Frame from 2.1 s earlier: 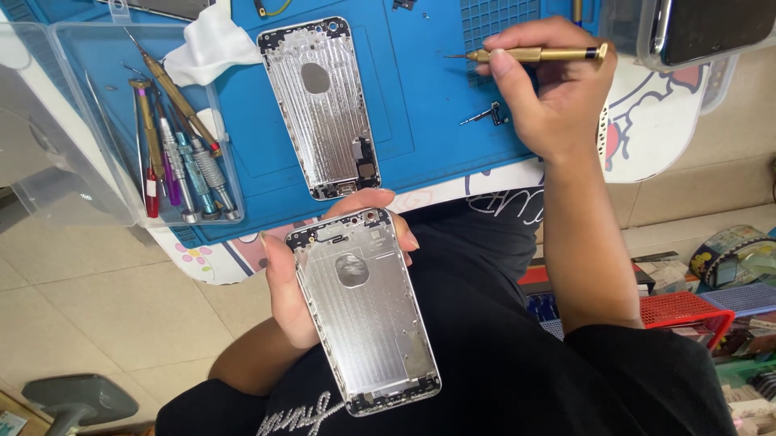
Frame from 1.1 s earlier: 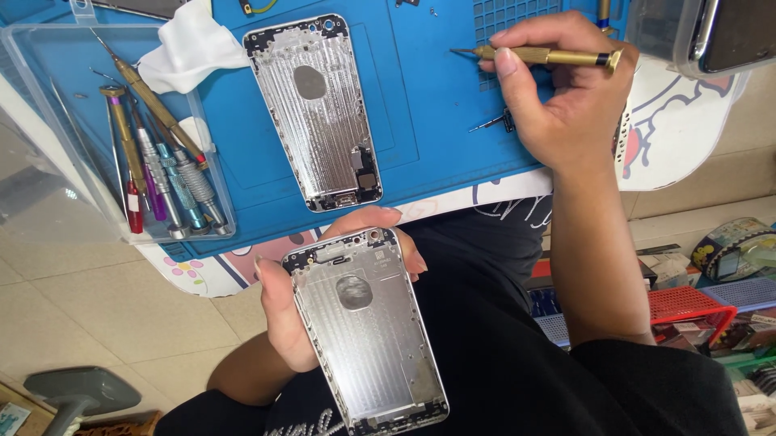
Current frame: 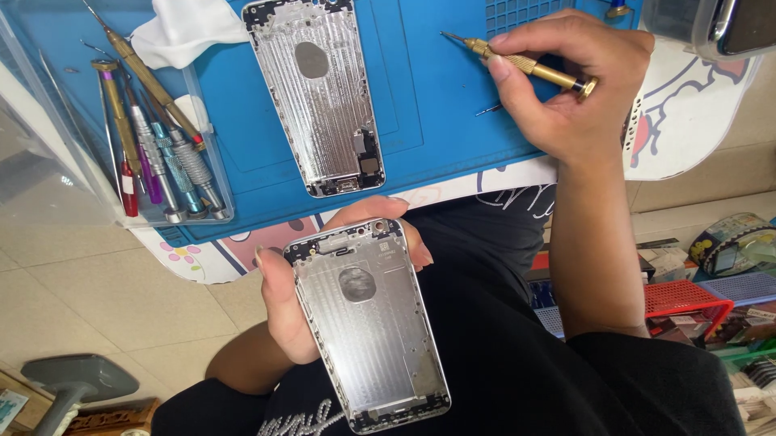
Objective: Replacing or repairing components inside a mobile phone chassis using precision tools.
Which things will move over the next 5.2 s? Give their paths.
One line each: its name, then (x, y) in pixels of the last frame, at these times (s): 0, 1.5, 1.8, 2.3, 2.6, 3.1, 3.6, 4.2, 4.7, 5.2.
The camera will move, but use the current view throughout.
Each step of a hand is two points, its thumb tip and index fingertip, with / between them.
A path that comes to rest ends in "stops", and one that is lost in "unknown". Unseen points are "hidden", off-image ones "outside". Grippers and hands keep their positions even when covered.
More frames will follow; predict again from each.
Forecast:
silver phone back housing: (367, 325) (370, 323) (370, 323) (371, 321) (370, 323) (369, 323) (370, 321) (369, 324) (380, 329) (388, 334)
gold precision screwdriver: (525, 64) (516, 64) (517, 65) (513, 60) (504, 58) (494, 55) (497, 57) (498, 59) (521, 213) (480, 355)
left hand: (246, 247)/(401, 208) (248, 245)/(402, 206) (249, 245)/(404, 206) (249, 245)/(403, 205) (253, 247)/(407, 205) (254, 251)/(408, 202) (255, 249)/(408, 201) (255, 253)/(405, 202) (246, 298)/(389, 188) (270, 323)/(363, 227)
right hand: (500, 58)/(508, 51) (503, 65)/(488, 51) (504, 64)/(490, 53) (490, 62)/(491, 37) (502, 56)/(494, 36) (491, 58)/(479, 45) (493, 58)/(482, 45) (497, 61)/(483, 47) (517, 216)/(522, 185) (469, 352)/(460, 329)

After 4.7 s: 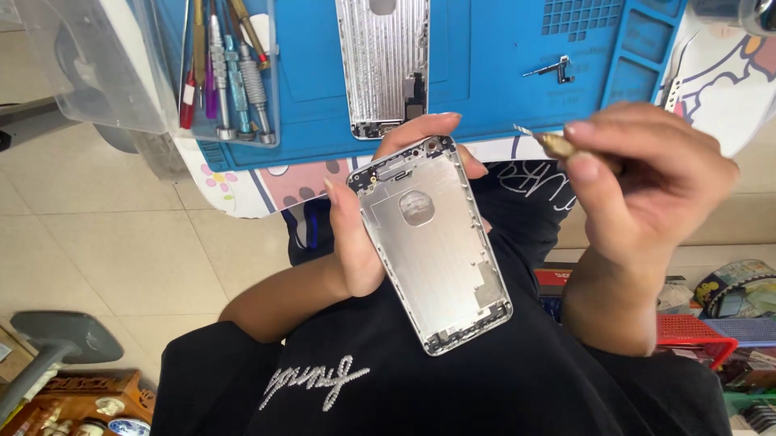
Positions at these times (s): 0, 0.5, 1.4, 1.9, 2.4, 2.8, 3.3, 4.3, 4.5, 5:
silver phone back housing: (430, 245) (434, 256) (467, 300) (463, 296) (464, 296) (462, 295) (465, 289) (460, 278) (458, 277) (457, 273)
gold precision screwdriver: (576, 153) (522, 286) (445, 349) (431, 336) (429, 335) (429, 334) (424, 324) (416, 313) stops
left hand: (319, 177)/(448, 121) (327, 220)/(423, 149) (335, 301)/(378, 253) (335, 301)/(372, 261) (337, 300)/(376, 262) (337, 299)/(373, 251) (334, 292)/(366, 236) (327, 277)/(371, 239) (320, 268)/(371, 243) (318, 268)/(371, 237)
right hand: (573, 155)/(581, 125) (510, 285)/(506, 256) (425, 343)/(429, 328) (412, 341)/(413, 319) (412, 336)/(414, 314) (411, 333)/(413, 312) (413, 330)/(406, 318) (402, 318)/(402, 309) (392, 314)/(399, 301) (389, 316)/(401, 299)

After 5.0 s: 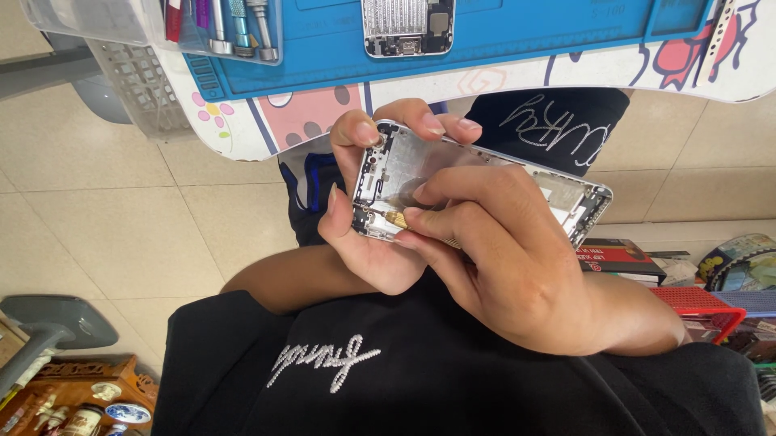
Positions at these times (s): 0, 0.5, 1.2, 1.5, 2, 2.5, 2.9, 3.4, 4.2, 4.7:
silver phone back housing: (479, 196) (479, 196) (487, 199) (464, 214) (458, 245) (489, 261) (498, 267) (493, 251) (419, 132) (411, 121)
gold precision screwdriver: (430, 231) (433, 230) (447, 237) (504, 262) (637, 188) (598, 190) (601, 207) (713, 90) (647, 12) outside
left hand: (324, 194)/(383, 159) (330, 195)/(386, 160) (335, 193)/(396, 157) (330, 151)/(429, 144) (360, 138)/(492, 182) (425, 186)/(548, 199) (437, 198)/(565, 214) (446, 204)/(550, 203) (309, 76)/(475, 92) (303, 58)/(465, 78)
right hand: (404, 244)/(420, 217) (408, 242)/(426, 218) (415, 250)/(433, 217) (477, 279)/(514, 241) (645, 196)/(642, 163) (604, 215)/(609, 201) (605, 227)/(610, 217) (703, 103)/(695, 60) (599, 3)/outside outside

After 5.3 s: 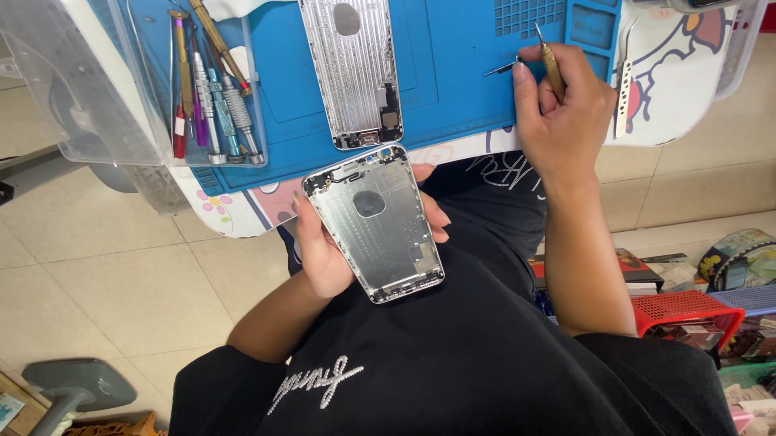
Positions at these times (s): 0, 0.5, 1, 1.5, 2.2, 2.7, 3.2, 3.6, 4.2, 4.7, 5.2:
silver phone back housing: (376, 223) (363, 220) (383, 236) (409, 272) (427, 300) (430, 294) (431, 298) (431, 297) (442, 294) (449, 304) (464, 314)
gold precision screwdriver: (553, 71) (569, 70) (557, 74) (545, 219) (473, 253) (471, 257) (473, 269) (474, 270) (548, 244) (531, 228) (537, 232)
small black flex cable: (507, 67) (519, 68) (514, 74) (480, 225) (420, 255) (423, 254) (425, 261) (426, 260) (433, 244) (440, 246) (456, 258)
left hand: (285, 195)/(424, 171) (267, 194)/(405, 166) (314, 177)/(423, 168) (373, 194)/(454, 182) (383, 225)/(466, 260) (390, 228)/(470, 257) (398, 228)/(478, 232) (401, 230)/(479, 229) (415, 217)/(495, 235) (419, 232)/(451, 276) (446, 274)/(454, 285)
right hand: (519, 66)/(527, 58) (541, 65)/(551, 54) (533, 72)/(537, 68) (490, 214)/(501, 208) (435, 259)/(444, 240) (441, 246)/(442, 237) (437, 256)/(448, 241) (437, 252)/(446, 239) (513, 238)/(512, 236) (498, 320)/(508, 242) (531, 355)/(514, 242)

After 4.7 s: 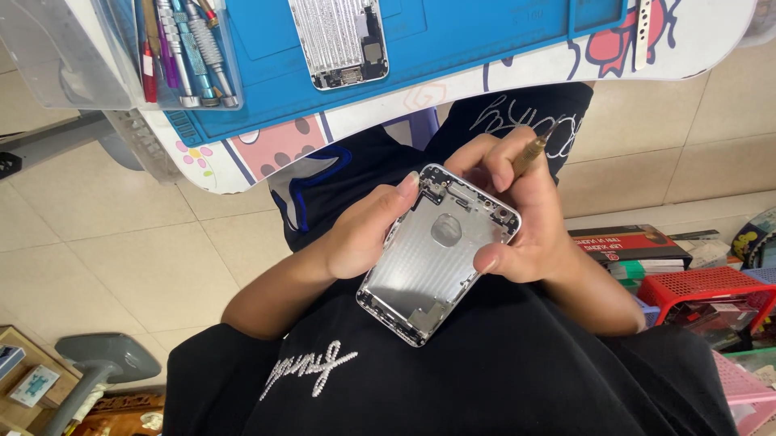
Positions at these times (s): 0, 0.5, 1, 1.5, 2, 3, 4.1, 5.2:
silver phone back housing: (436, 253) (450, 259) (447, 252) (444, 248) (442, 247) (436, 248) (412, 244) (417, 235)
gold precision screwdriver: (525, 160) (529, 160) (531, 159) (535, 161) (534, 161) (529, 165) (505, 161) (516, 178)
small black flex cable: (430, 195) (445, 203) (453, 196) (453, 194) (454, 194) (452, 194) (435, 191) (428, 188)
left hand: (407, 179)/(443, 229) (430, 215)/(444, 236) (442, 196)/(444, 183) (443, 189)/(446, 176) (443, 187)/(448, 175) (442, 187)/(442, 183) (424, 185)/(425, 189) (418, 184)/(412, 182)
right hand: (484, 262)/(501, 182) (519, 297)/(506, 177) (514, 304)/(504, 174) (505, 300)/(506, 174) (498, 300)/(503, 174) (498, 305)/(500, 175) (464, 288)/(480, 172) (461, 275)/(486, 184)

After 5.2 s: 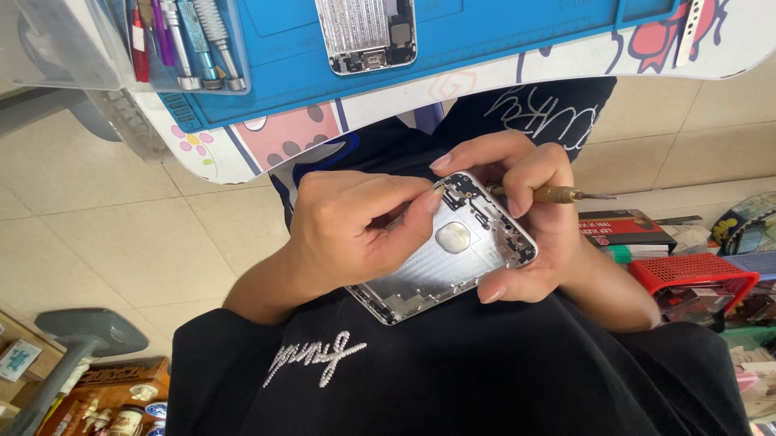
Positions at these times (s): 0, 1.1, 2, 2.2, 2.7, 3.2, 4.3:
silver phone back housing: (436, 249) (427, 216) (416, 176) (420, 171) stops
gold precision screwdriver: (548, 194) (589, 116) outside outside outside outside outside
small black flex cable: (450, 199) (449, 155) (435, 122) (437, 119) stops
left hand: (439, 194)/(433, 192) (436, 148)/(436, 152) (421, 115)/(421, 117) (424, 112)/(424, 114) stops
right hand: (484, 295)/(513, 197) (628, 153)/(558, 131) outside outside outside outside outside

